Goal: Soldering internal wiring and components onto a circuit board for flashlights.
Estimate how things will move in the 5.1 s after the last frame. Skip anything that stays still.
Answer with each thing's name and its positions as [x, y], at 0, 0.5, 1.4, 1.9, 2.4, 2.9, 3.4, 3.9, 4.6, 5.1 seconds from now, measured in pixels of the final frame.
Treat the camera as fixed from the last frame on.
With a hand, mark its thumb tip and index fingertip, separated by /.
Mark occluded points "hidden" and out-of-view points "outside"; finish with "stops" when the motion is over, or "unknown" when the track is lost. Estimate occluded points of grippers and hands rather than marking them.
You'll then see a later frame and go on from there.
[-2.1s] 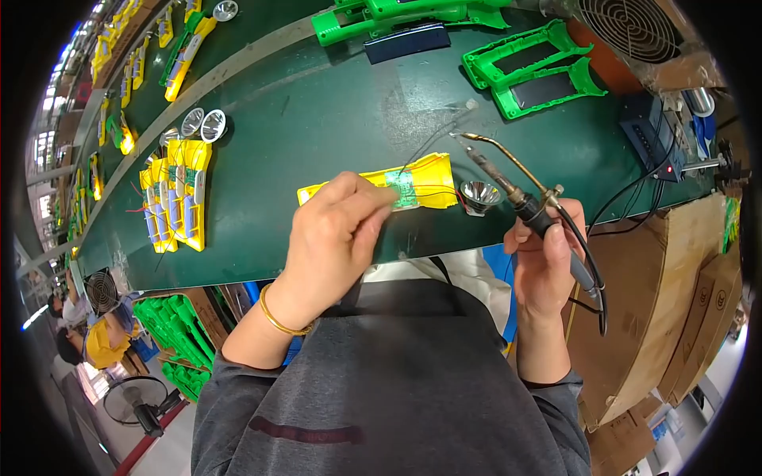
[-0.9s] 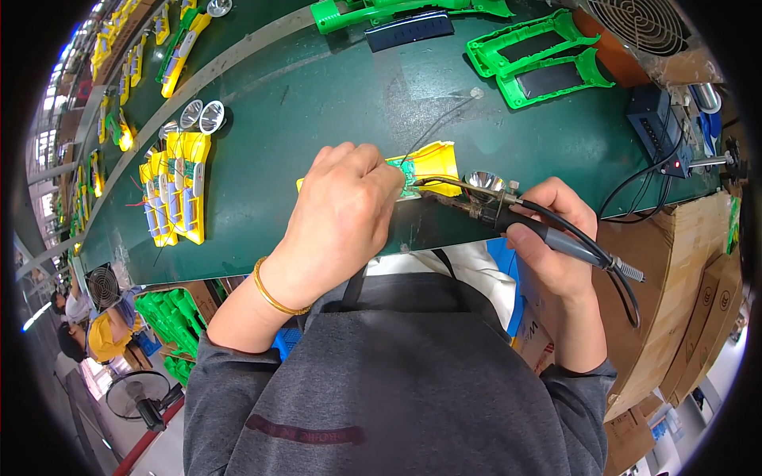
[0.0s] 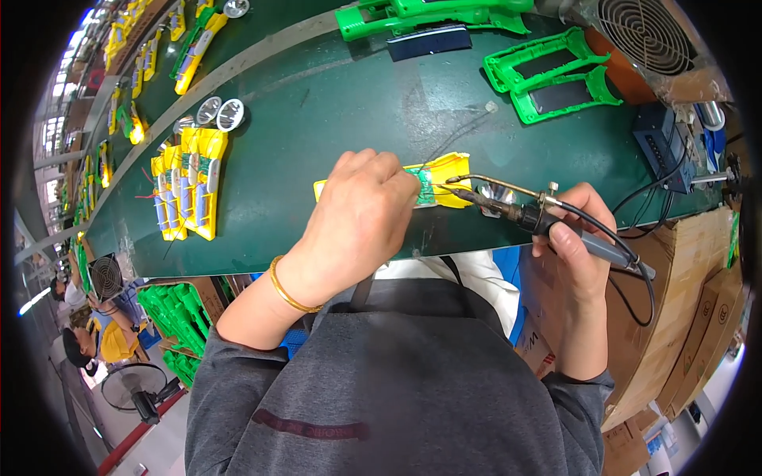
soldering iron with solder feed tube: [538, 220] [593, 200] [602, 207] [623, 224] [621, 250] [627, 238] [632, 226] [621, 182] [413, 65] [519, 146]
yellow flashlight body with battery and reflector: [417, 186] [430, 190] [391, 193] stops
green shell with empty panel slot: [399, 17] [399, 17] [376, 19] [292, 26] [420, 148] [724, 282] [677, 326] stops
small dark solar panel: [430, 44] [430, 44] [430, 44] [430, 44] [411, 105] [602, 197] [685, 275] stops
green shell with solar panel: hidden outside outside outside outside outside [461, 37] [390, 104] [388, 157] [388, 157]
left hand: [401, 198]/[405, 194] [422, 205]/[419, 197] [346, 51]/[337, 36] [319, 100]/[309, 96] [376, 107]/[369, 92] [703, 294]/[716, 275] [415, 54]/[446, 14] [383, 138]/[390, 99] [339, 189]/[342, 168] [358, 182]/[365, 164]
right hand: [556, 227]/[556, 212] [609, 208]/[600, 201] [622, 218]/[609, 196] [638, 235]/[631, 215] [627, 249]/[626, 246] [599, 238]/[596, 220] [644, 238]/[634, 225] [644, 202]/[633, 172] [428, 58]/[421, 61] [544, 145]/[522, 132]

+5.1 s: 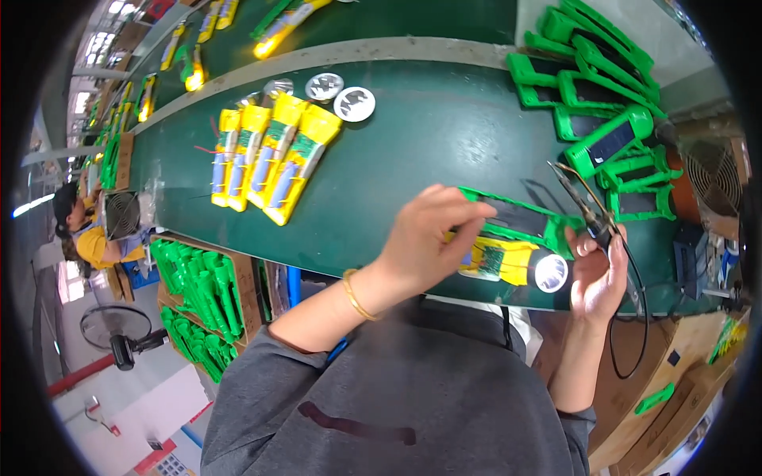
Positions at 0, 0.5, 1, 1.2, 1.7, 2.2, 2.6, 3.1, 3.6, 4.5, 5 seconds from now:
soldering iron with solder feed tube: [599, 232] [566, 234] [554, 239] [550, 239] [549, 237] [586, 238] [598, 215] [607, 222] [602, 244] [587, 230] [604, 245]
yellow flashlight body with battery and reflector: [482, 258] [482, 258] [482, 258] [482, 258] [482, 258] [482, 258] [482, 258] [482, 258] [482, 258] [489, 252] [517, 258]
left hand: [470, 222]/[484, 209] [448, 204]/[452, 205] [452, 196]/[446, 202] [453, 196]/[445, 202] [452, 198]/[446, 204] [461, 207]/[457, 208] [456, 202]/[456, 202] [468, 202]/[470, 199] [448, 176]/[447, 166] [492, 238]/[493, 233] [522, 237]/[529, 231]
right hand: [617, 238]/[604, 222] [572, 238]/[576, 231] [548, 241]/[557, 233] [541, 244]/[550, 234] [539, 239]/[549, 233] [592, 227]/[591, 217] [614, 230]/[602, 223] [623, 235]/[612, 227] [618, 251]/[610, 242] [602, 241]/[594, 230] [609, 256]/[602, 244]

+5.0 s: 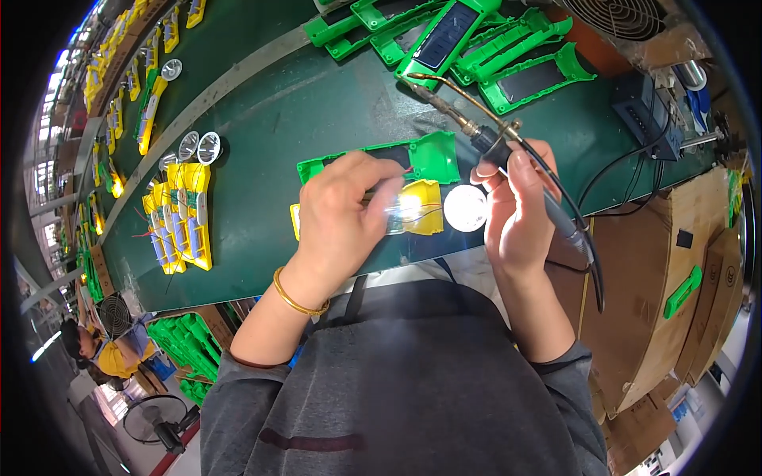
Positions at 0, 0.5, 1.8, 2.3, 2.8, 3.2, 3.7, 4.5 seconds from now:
soldering iron with solder feed tube: [493, 148] [539, 150] [496, 146] [498, 148] [541, 131] [522, 137] [563, 157] [578, 133]
yellow flashlight body with battery and reflector: [393, 212] [393, 212] [393, 212] [393, 212] [393, 212] [393, 212] [390, 222] [197, 53]
green shell with solar panel: [387, 162] [387, 162] [387, 162] [387, 162] [387, 162] [387, 162] [384, 187] [186, 45]
left hand: [388, 186]/[392, 177] [387, 178]/[384, 175] [390, 172]/[383, 172] [392, 170]/[381, 174] [391, 169]/[383, 172] [392, 170]/[390, 164] [374, 248]/[355, 198] [199, 80]/[183, 56]
right hand: [505, 157]/[494, 148] [553, 148]/[552, 141] [489, 151]/[499, 140] [497, 153]/[509, 140] [552, 129]/[543, 131] [549, 144]/[531, 139] [584, 163]/[575, 154] [599, 141]/[590, 132]

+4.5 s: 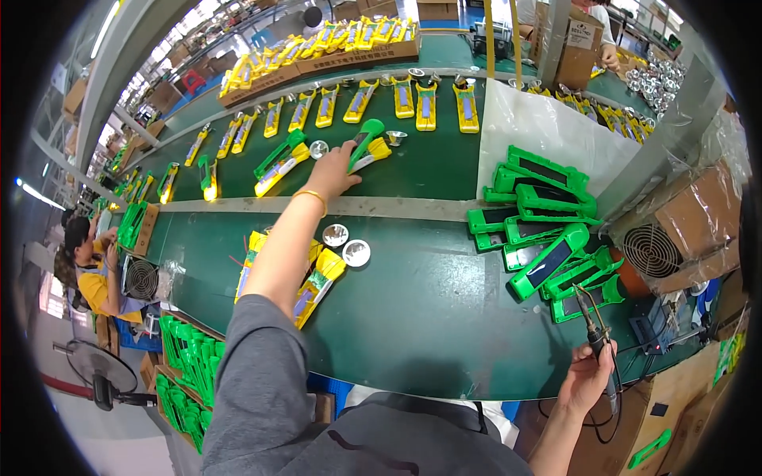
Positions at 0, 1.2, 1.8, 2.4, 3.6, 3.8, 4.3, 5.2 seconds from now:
soldering iron with solder feed tube: [598, 342] [622, 359] [601, 370] [502, 348] [499, 345] [497, 349] [540, 394] [514, 406]
yellow flashlight body with battery and reflector: [367, 156] [348, 179] stops
green shell with solar panel: [362, 142] [348, 165] stops
yellow flashlight body with battery and reflector: [426, 106] [440, 184] [451, 360] [449, 366] [460, 363] stops
yellow flashlight body with battery and reflector: [402, 96] [420, 149] [368, 264] stops
left hand: [354, 177]/[351, 145] [422, 208]/[417, 169] [447, 382]/[448, 350] [377, 366]/[380, 352] [441, 383]/[457, 378] [456, 372]/[464, 369] [453, 371]/[458, 367] [455, 371]/[457, 369]
right hand: [609, 348]/[605, 341] [633, 364]/[622, 361] [614, 384]/[607, 372] [520, 351]/[511, 347] [514, 353]/[508, 346] [515, 355]/[508, 347] [550, 404]/[551, 391] [505, 410]/[522, 404]

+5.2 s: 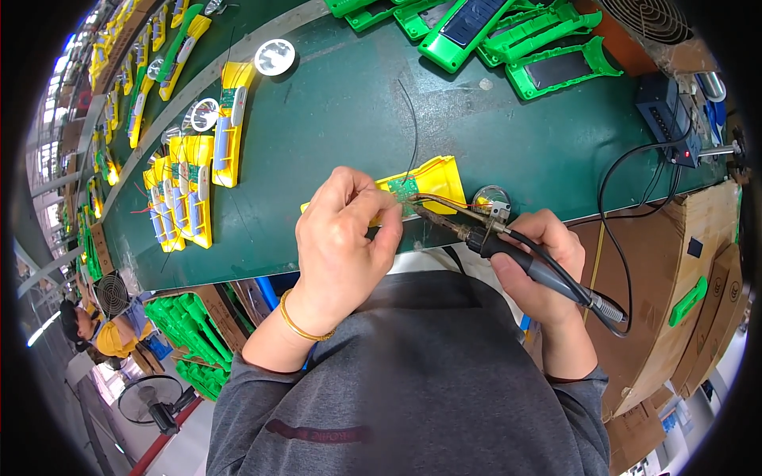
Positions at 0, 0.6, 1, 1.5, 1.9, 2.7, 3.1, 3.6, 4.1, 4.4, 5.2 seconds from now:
soldering iron with solder feed tube: [500, 246] [505, 244] [499, 246] [514, 207] [437, 152] [430, 154] [440, 161] [529, 211] [515, 221] stops
yellow flashlight body with battery and reflector: [395, 195] [397, 194] [397, 193] [399, 196] [384, 205] [381, 203] [392, 198] [397, 195] stops
left hand: [387, 210]/[385, 208] [388, 210]/[383, 209] [384, 209]/[382, 206] [389, 212]/[383, 208] [319, 238]/[248, 200] [356, 238]/[356, 227] [388, 217]/[388, 213] stops
right hand: [487, 256]/[511, 241] [502, 259]/[518, 241] [495, 257]/[512, 239] [529, 214]/[523, 196] [458, 152]/[447, 144] [452, 156]/[443, 149] [466, 162]/[452, 149] [540, 223]/[549, 200] [511, 235]/[526, 215] stops

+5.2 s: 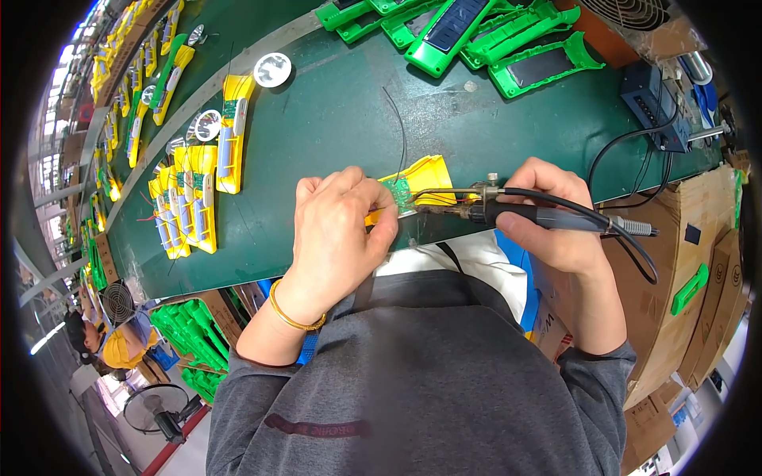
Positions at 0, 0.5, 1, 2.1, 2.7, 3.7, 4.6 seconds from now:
soldering iron with solder feed tube: [506, 213] [510, 217] [582, 190] [562, 180] [532, 123] [464, 180] [457, 181]
green shell with solar panel: [452, 25] [452, 25] [452, 25] [363, 170] [399, 174] stops
yellow flashlight body with battery and reflector: [393, 194] [393, 196] [399, 199] [379, 233] stops
left hand: [382, 212]/[380, 212] [385, 214]/[378, 211] [384, 214]/[384, 212] [329, 201]/[319, 181] [386, 166]/[394, 149] [342, 185]/[336, 196] [349, 179]/[343, 185]
right hand: [500, 224]/[514, 206] [504, 225]/[518, 208] [594, 198]/[583, 181] [569, 195]/[571, 170] [548, 126]/[540, 119] [465, 189]/[478, 174] [447, 189]/[460, 175]

